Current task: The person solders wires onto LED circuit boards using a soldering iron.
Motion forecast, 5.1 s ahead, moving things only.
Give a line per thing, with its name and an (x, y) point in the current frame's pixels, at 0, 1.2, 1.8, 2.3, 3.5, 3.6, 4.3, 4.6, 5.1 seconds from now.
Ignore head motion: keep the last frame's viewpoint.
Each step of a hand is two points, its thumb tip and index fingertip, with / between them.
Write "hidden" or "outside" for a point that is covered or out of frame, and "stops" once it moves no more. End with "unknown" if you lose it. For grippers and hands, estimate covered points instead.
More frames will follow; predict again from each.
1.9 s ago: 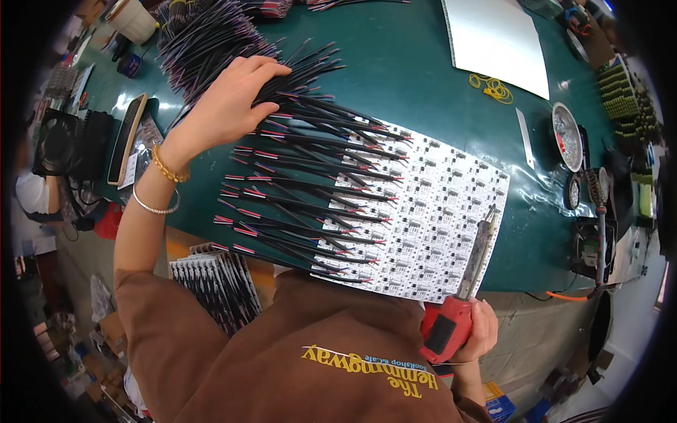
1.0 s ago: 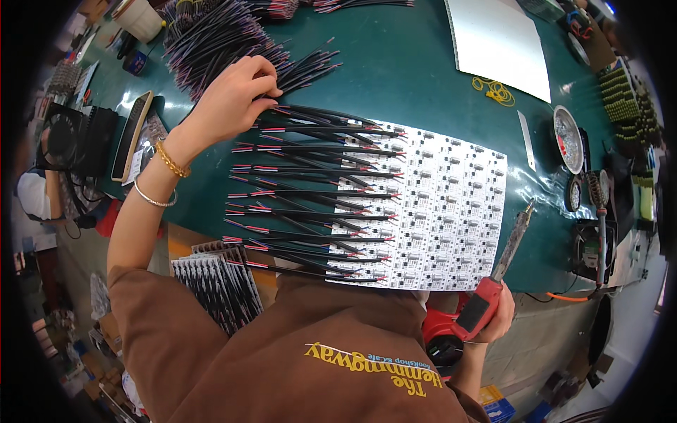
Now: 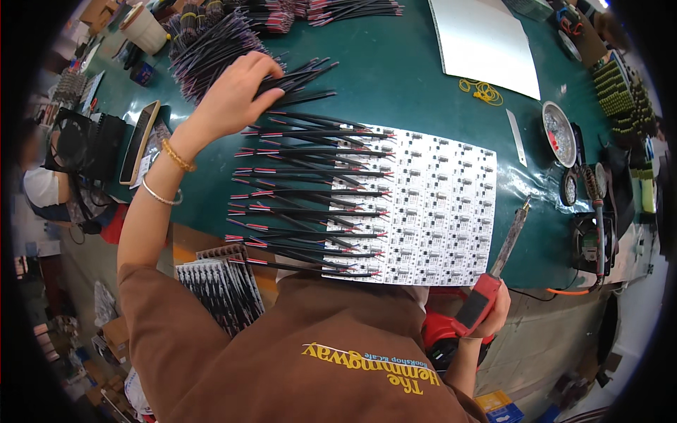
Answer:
red soldering gun: (487, 284) (517, 293) (542, 298) (537, 227) (494, 200) (495, 200) (490, 201) (488, 202) (496, 221)
bunch of black wires with blue and brown tips: (279, 81) (261, 56) (264, 48) (374, 112) (374, 109) stops
left hand: (274, 90)/(275, 73) (278, 18)/(276, 23) (267, 7)/(287, 14) (391, 128)/(370, 121) (387, 130)/(368, 128) (387, 131)/(368, 128) (383, 125)/(368, 126) (387, 129)/(373, 130) (388, 132)/(375, 130)
right hand: (473, 289)/(500, 284) (498, 299)/(512, 293) (500, 308)/(508, 291) (521, 296)/(506, 237) (498, 249)/(474, 230) (494, 250)/(474, 230) (488, 252)/(473, 229) (486, 252)/(470, 234) (468, 272)/(475, 241)

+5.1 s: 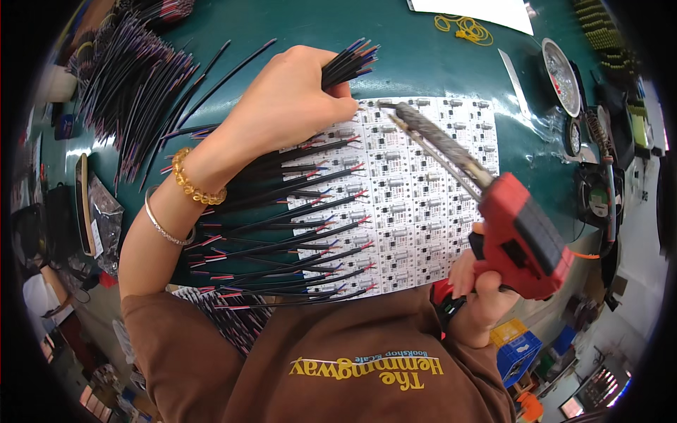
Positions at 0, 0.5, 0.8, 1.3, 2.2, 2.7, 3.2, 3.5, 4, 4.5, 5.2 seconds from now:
red soldering gun: (506, 203) (519, 219) (508, 226) (486, 213) (481, 226) (506, 242) (523, 246) (479, 238) (487, 242) (469, 246) (497, 262)
bunch of black wires with blue and brown tips: (327, 74) (274, 43) (318, 99) (320, 101) (326, 110) (325, 111) (322, 131) (325, 130) (325, 133) (330, 144) (325, 174)
left hand: (348, 105)/(329, 105) (311, 36)/(311, 45) (342, 112)/(328, 101) (343, 122)/(320, 117) (344, 125)/(321, 122) (347, 126)/(316, 121) (349, 135)/(327, 133) (348, 144)/(323, 138) (347, 149)/(328, 140) (351, 153)/(329, 141) (351, 166)/(336, 157)
right hand: (477, 277)/(480, 223) (504, 292)/(489, 231) (489, 304)/(478, 238) (478, 288)/(463, 250) (444, 294)/(454, 259) (475, 309)/(478, 250) (501, 314)/(484, 247) (468, 311)/(450, 257) (472, 316)/(458, 258) (453, 318)/(455, 271) (472, 331)/(467, 270)

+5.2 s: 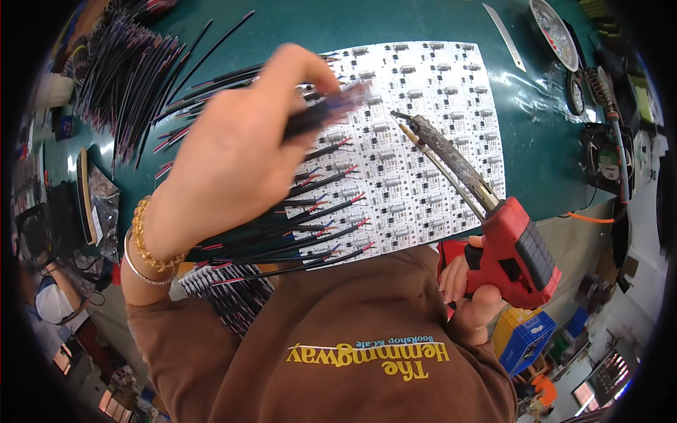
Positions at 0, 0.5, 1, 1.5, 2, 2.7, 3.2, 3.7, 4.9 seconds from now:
red soldering gun: (506, 223) (487, 228) (492, 232) (483, 235) (471, 250) (487, 230) (487, 245) (498, 241) (485, 267)
bunch of black wires with blue and brown tips: (301, 121) (306, 116) (318, 124) (324, 133) (324, 135) (319, 132) (329, 133) (314, 125) (329, 150)
left hand: (328, 110)/(311, 103) (334, 133)/(303, 129) (331, 135)/(312, 122) (343, 139)/(314, 133) (341, 140)/(318, 134) (349, 133)/(316, 130) (343, 143)/(323, 135) (342, 130)/(329, 117) (351, 155)/(318, 153)
right hand: (481, 301)/(474, 234) (479, 304)/(454, 244) (481, 305)/(459, 242) (437, 305)/(445, 258) (425, 311)/(447, 275) (473, 306)/(452, 258) (440, 301)/(446, 294) (467, 309)/(471, 247) (437, 306)/(443, 302)

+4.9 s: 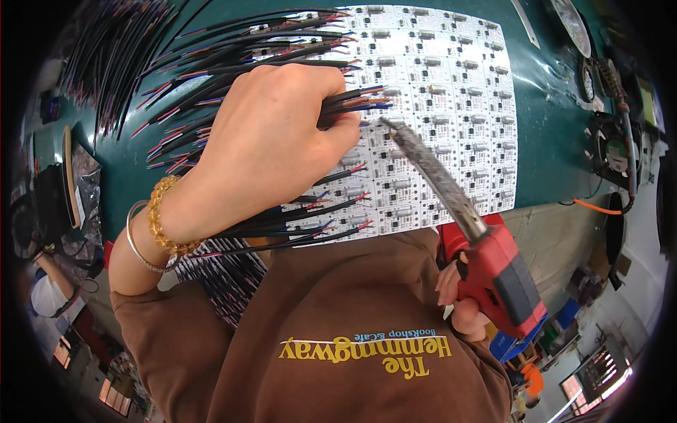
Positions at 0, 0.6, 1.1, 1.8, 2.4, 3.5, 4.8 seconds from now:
red soldering gun: (491, 250) (490, 243) (472, 269) (556, 187) (502, 238) (478, 265) (499, 256)
white LED circuit board panel: (401, 114) (401, 114) (401, 114) (401, 103) (413, 105) stops
bunch of black wires with blue and brown tips: (328, 108) (329, 113) (331, 116) (258, 57) (321, 113) (334, 125) (341, 150)
left hand: (353, 115)/(315, 112) (354, 124)/(325, 110) (351, 125)/(327, 109) (312, 60)/(305, 58) (355, 126)/(318, 120) (353, 133)/(315, 130) (359, 151)/(330, 155)
right hand: (439, 289)/(444, 285) (440, 311)/(447, 280) (422, 313)/(457, 277) (530, 266)/(511, 176) (485, 310)/(466, 251) (424, 315)/(454, 275) (487, 323)/(474, 269)

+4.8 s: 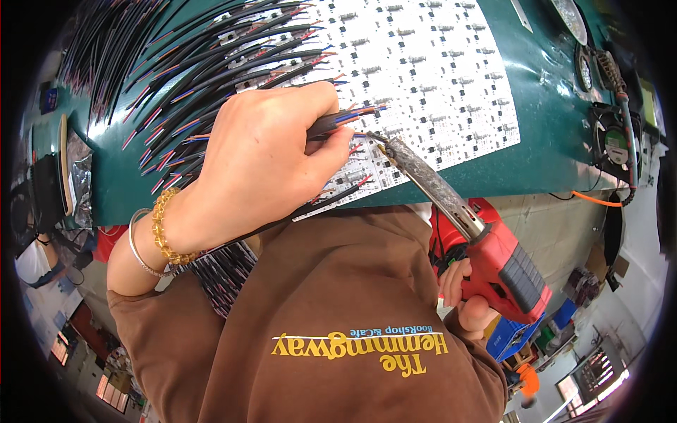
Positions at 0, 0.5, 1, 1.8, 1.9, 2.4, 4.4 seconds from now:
red soldering gun: (493, 246) (495, 246) (484, 256) (514, 264) (507, 266) (488, 260) (541, 204)
bunch of black wires with blue and brown tips: (318, 127) (319, 143) (325, 149) (323, 170) (323, 158) (338, 158) (181, 1)
left hand: (337, 128)/(307, 131) (337, 141)/(318, 136) (333, 151)/(321, 138) (345, 173)/(330, 165) (350, 169)/(326, 164) (344, 164)/(324, 158) (184, 9)/(173, 6)
right hand: (480, 317)/(467, 260) (461, 317)/(461, 290) (453, 320)/(454, 310) (500, 330)/(483, 258) (497, 329)/(479, 261) (489, 328)/(466, 271) (532, 266)/(510, 208)

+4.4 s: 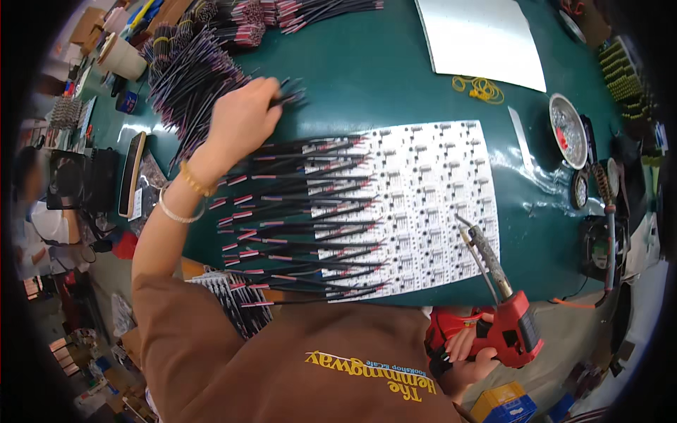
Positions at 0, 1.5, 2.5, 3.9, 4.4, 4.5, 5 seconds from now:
red soldering gun: (511, 311) (521, 299) (538, 291) (496, 224) (500, 208) stops
bunch of black wires with red and white tips: hidden outside (323, 94) (365, 135) stops
left hand: (275, 107)/(265, 98) outside (350, 96)/(334, 103) (381, 141)/(360, 135) stops
right hand: (494, 356)/(488, 312) (502, 337)/(495, 299) (476, 325)/(493, 317) (474, 287)/(480, 264) (490, 275)/(482, 240) (479, 276)/(481, 252) (481, 275)/(488, 239)

